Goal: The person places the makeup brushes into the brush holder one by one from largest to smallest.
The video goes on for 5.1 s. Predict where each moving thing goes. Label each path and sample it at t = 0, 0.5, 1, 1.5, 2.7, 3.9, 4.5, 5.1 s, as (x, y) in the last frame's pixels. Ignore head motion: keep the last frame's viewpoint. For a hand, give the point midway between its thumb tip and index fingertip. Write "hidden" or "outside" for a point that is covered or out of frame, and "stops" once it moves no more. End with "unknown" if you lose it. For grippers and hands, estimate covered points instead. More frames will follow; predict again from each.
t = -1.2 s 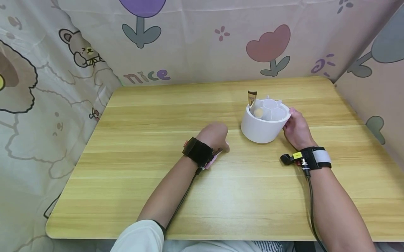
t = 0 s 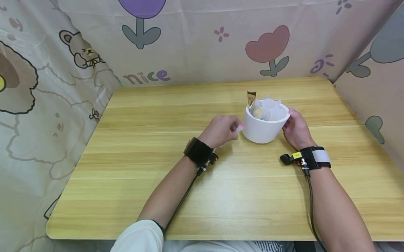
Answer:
larger pink makeup brush: (235, 132) (239, 129) (241, 129) (245, 128) (252, 121) (247, 103) (255, 112) (267, 115)
left hand: (242, 132) (246, 131) (248, 131) (248, 131) (257, 124) (258, 105) (264, 112) (263, 113)

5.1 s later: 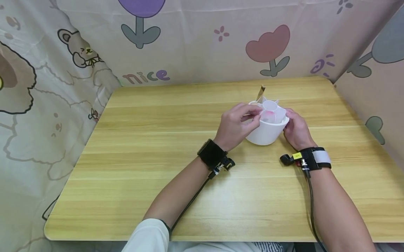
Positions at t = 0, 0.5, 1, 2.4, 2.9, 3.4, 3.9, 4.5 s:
smaller pink makeup brush: hidden hidden hidden (210, 156) (211, 157) (215, 152) (225, 143) (234, 134)
left hand: (264, 114) (257, 116) (251, 121) (225, 144) (223, 145) (226, 145) (239, 135) (242, 133)

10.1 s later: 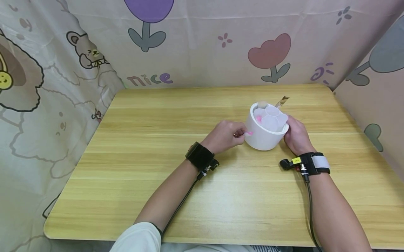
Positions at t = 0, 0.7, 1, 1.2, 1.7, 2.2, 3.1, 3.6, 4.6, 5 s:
smaller pink makeup brush: (245, 134) (245, 134) (245, 134) (245, 134) (245, 135) (246, 134) (246, 135) (246, 134) (248, 127) (249, 120)
left hand: (249, 136) (249, 137) (249, 137) (249, 136) (249, 136) (249, 137) (250, 136) (251, 136) (254, 129) (254, 121)

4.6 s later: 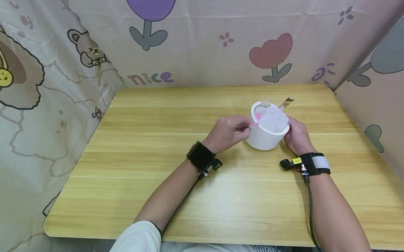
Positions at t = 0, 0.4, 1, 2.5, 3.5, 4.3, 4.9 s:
smaller pink makeup brush: (249, 127) (250, 120) (250, 112) (267, 119) (278, 129) stops
left hand: (255, 129) (256, 120) (257, 113) (273, 119) (267, 120) (259, 121) (251, 123)

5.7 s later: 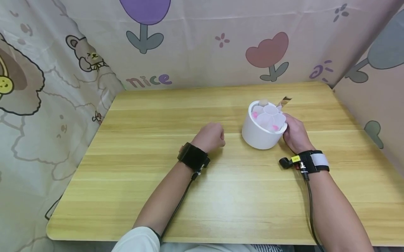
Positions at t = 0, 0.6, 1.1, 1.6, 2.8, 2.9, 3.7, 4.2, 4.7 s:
thin orange-tipped makeup brush: (205, 154) (205, 154) (205, 154) (208, 155) (228, 142) (230, 140) (236, 133) stops
left hand: (223, 143) (218, 146) (213, 145) (214, 148) (230, 145) (233, 143) (238, 137) stops

